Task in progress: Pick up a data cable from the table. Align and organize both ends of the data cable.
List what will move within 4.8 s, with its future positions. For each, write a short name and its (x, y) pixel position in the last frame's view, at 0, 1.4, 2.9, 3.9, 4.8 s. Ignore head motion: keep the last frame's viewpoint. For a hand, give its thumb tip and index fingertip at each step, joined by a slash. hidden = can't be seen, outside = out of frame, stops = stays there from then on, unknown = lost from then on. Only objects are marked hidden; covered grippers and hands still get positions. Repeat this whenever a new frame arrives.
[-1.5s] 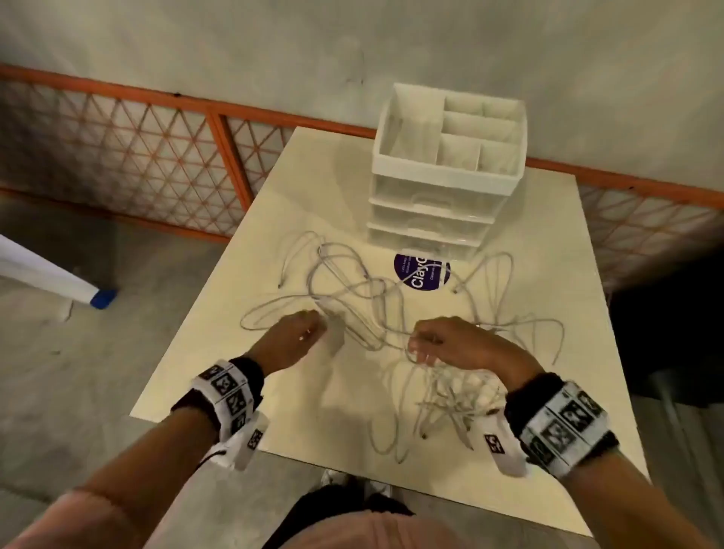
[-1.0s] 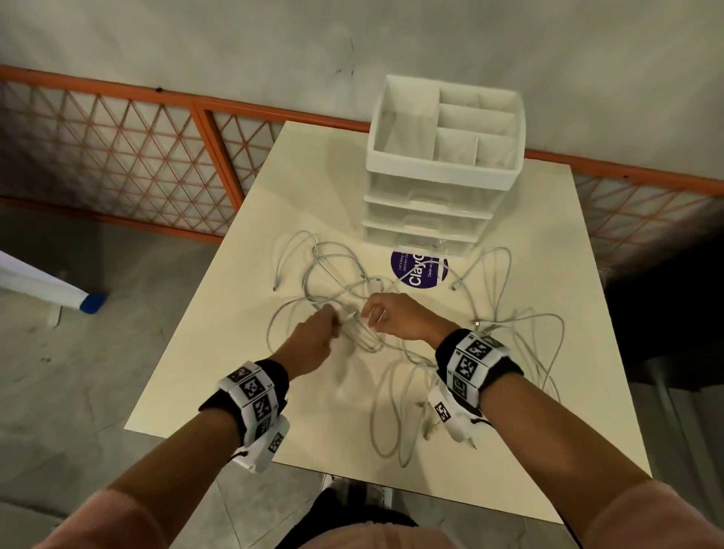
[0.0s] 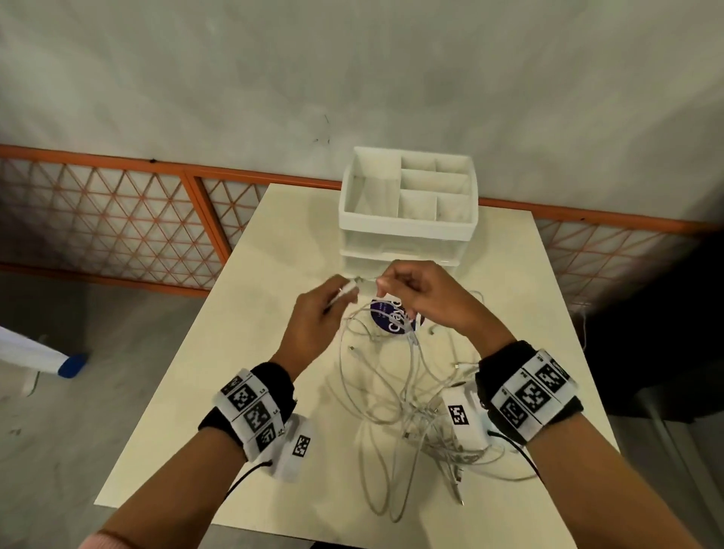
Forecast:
bunch of white data cables: (402, 379) (418, 383) (403, 386) (365, 395) (382, 385)
left hand: (349, 288)/(347, 300) (297, 195)/(301, 209) (306, 267)/(303, 284) (305, 310)/(287, 309) (318, 310)/(320, 321)
right hand: (377, 281)/(380, 297) (434, 340)/(435, 354) (409, 317)/(415, 330) (331, 371)/(330, 354) (350, 323)/(345, 318)

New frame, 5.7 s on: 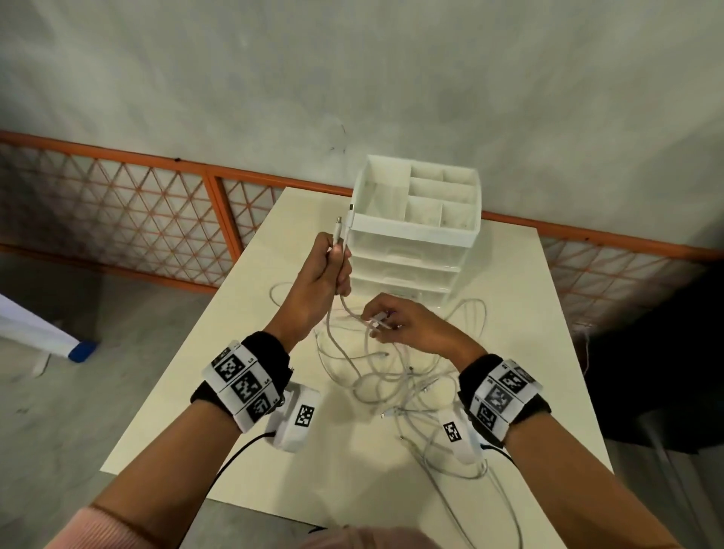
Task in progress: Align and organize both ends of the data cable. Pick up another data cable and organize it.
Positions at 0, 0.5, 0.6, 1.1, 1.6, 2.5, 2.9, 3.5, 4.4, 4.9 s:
bunch of white data cables: (390, 374) (404, 377) (401, 378) (391, 360) (421, 363) (415, 346) (408, 350) (402, 356) (395, 370) (381, 384)
left hand: (338, 245)/(339, 264) (339, 228)/(342, 251) (354, 230)/(356, 253) (342, 225)/(361, 243) (384, 303)/(377, 278) (314, 278)/(288, 272) (408, 272)/(404, 256) (310, 200)/(302, 209) (297, 302)/(278, 320) (311, 333)/(296, 341)
right hand: (373, 339)/(364, 320) (411, 318)/(410, 304) (364, 335)/(359, 304) (380, 351)/(385, 378) (410, 296)/(422, 312) (461, 243)/(446, 261) (403, 251)/(400, 279) (421, 331)/(425, 357) (369, 398)/(373, 424) (393, 374)/(389, 376)

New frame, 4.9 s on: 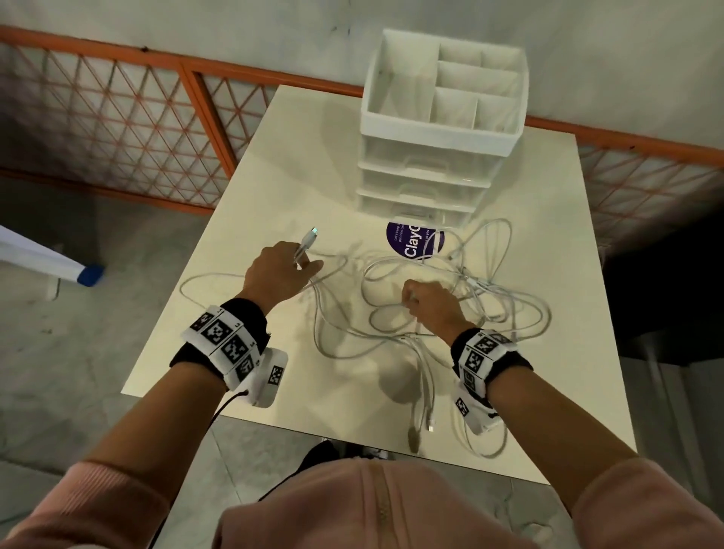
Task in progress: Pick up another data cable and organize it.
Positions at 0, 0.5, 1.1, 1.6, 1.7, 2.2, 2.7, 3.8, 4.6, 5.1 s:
bunch of white data cables: (396, 311) (402, 320) (404, 322) (409, 320) (412, 320) (414, 319) (410, 325) (398, 332) (409, 326) (414, 321)
left hand: (321, 260)/(305, 268) (372, 216)/(375, 238) (318, 159)/(327, 190) (411, 236)/(404, 231) (404, 222)/(400, 224) (344, 213)/(327, 203) (361, 170)/(357, 173) (369, 333)/(351, 340) (429, 245)/(423, 244) (410, 185)/(418, 214)
right hand: (408, 301)/(404, 303) (390, 235)/(398, 220) (406, 281)/(411, 290) (414, 240)/(415, 251) (417, 240)/(419, 252) (475, 239)/(473, 237) (446, 268)/(448, 276) (425, 355)/(430, 356) (436, 215)/(433, 204) (423, 272)/(426, 257)

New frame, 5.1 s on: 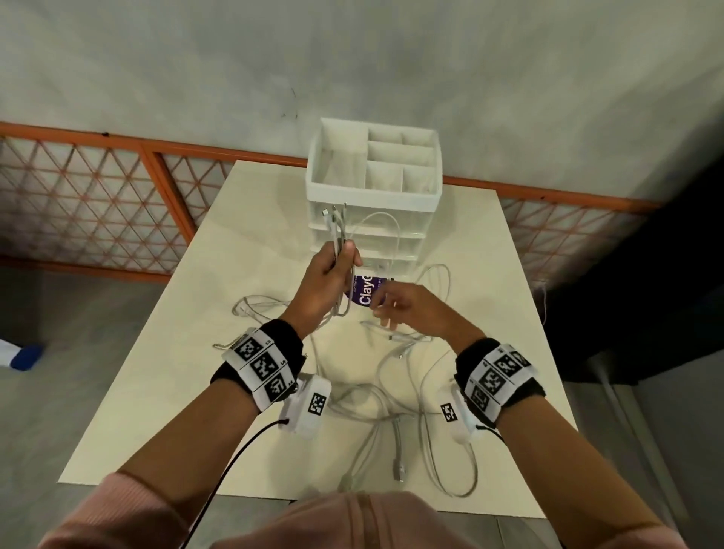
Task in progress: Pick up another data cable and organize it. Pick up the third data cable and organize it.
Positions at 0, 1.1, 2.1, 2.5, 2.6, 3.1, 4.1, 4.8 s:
bunch of white data cables: (368, 362) (363, 362) (356, 370) (343, 369) (343, 367) (341, 367) (359, 361) (346, 359)
left hand: (350, 240)/(360, 264) (372, 306)/(368, 310) (326, 263)/(325, 279) (288, 245)/(282, 270) (299, 263)/(290, 274) (297, 319)/(306, 306) (379, 282)/(372, 290) (287, 232)/(303, 260)
right hand: (372, 315)/(374, 302) (379, 290)/(388, 305) (383, 280)/(384, 298) (391, 344)/(392, 359) (376, 367)/(379, 375) (415, 345)/(409, 338) (359, 262)/(370, 252) (435, 318)/(448, 345)

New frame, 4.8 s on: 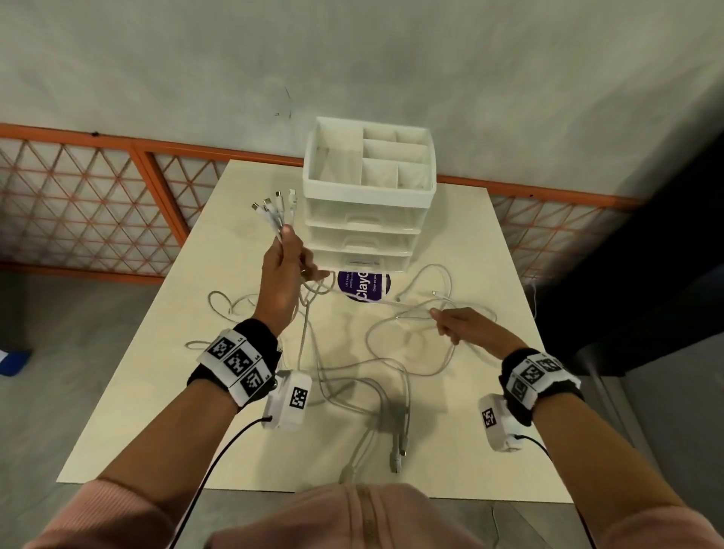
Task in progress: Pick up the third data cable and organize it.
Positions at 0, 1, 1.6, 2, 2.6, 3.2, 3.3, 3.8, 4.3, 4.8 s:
bunch of white data cables: (345, 351) (352, 342) (351, 358) (343, 363) (346, 355) (371, 346) (369, 345) (376, 344) (377, 344) (376, 338)
left hand: (286, 226)/(302, 253) (366, 278)/(360, 293) (336, 309)/(314, 313) (330, 361)/(322, 341) (347, 344)/(322, 310) (370, 265)/(371, 284) (368, 266)/(374, 285) (378, 271)/(384, 299) (383, 271)/(399, 295) (387, 261)/(392, 289)
right hand: (430, 310)/(443, 336) (410, 280)/(422, 314) (435, 362)/(454, 379) (427, 356)/(426, 356) (440, 300)/(432, 298) (365, 290)/(369, 288) (375, 281)/(380, 281) (385, 251)/(393, 250) (391, 251)/(380, 234) (387, 243)/(379, 224)

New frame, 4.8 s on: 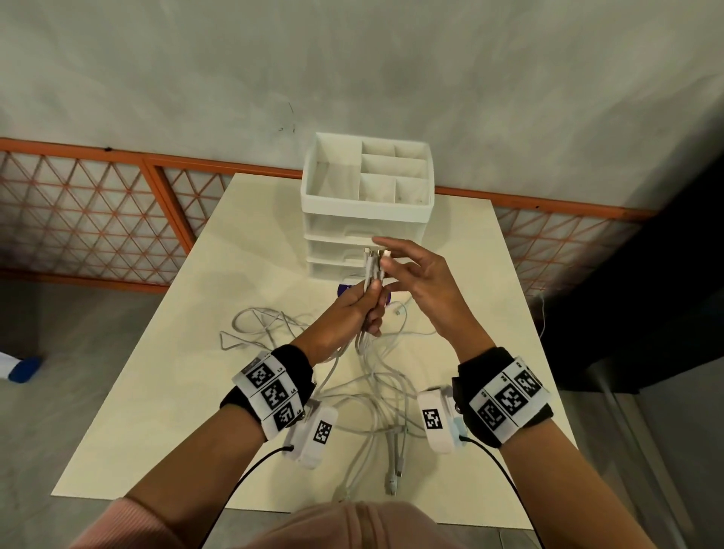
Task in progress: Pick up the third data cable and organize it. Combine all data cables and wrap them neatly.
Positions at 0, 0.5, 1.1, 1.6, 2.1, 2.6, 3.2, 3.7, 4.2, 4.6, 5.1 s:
bunch of white data cables: (368, 357) (368, 352) (369, 353) (372, 346) (363, 319) (382, 323) (391, 259) (387, 316) (375, 273) (352, 240) (347, 332)
left hand: (381, 278)/(385, 307) (386, 278)/(389, 299) (392, 289)/(388, 301) (384, 255)/(397, 262) (316, 190)/(316, 218) (373, 281)/(365, 290) (294, 249)/(282, 272) (369, 276)/(363, 252) (354, 219)/(352, 238) (314, 221)/(317, 238) (333, 315)/(315, 315)
right hand: (380, 260)/(373, 241) (380, 260)/(378, 252) (383, 256)/(371, 241) (416, 231)/(390, 233) (369, 326)/(381, 338) (382, 276)/(387, 282) (426, 251)/(437, 265) (390, 245)/(404, 261) (387, 286)/(410, 293) (438, 258)/(463, 275) (453, 355)/(433, 332)

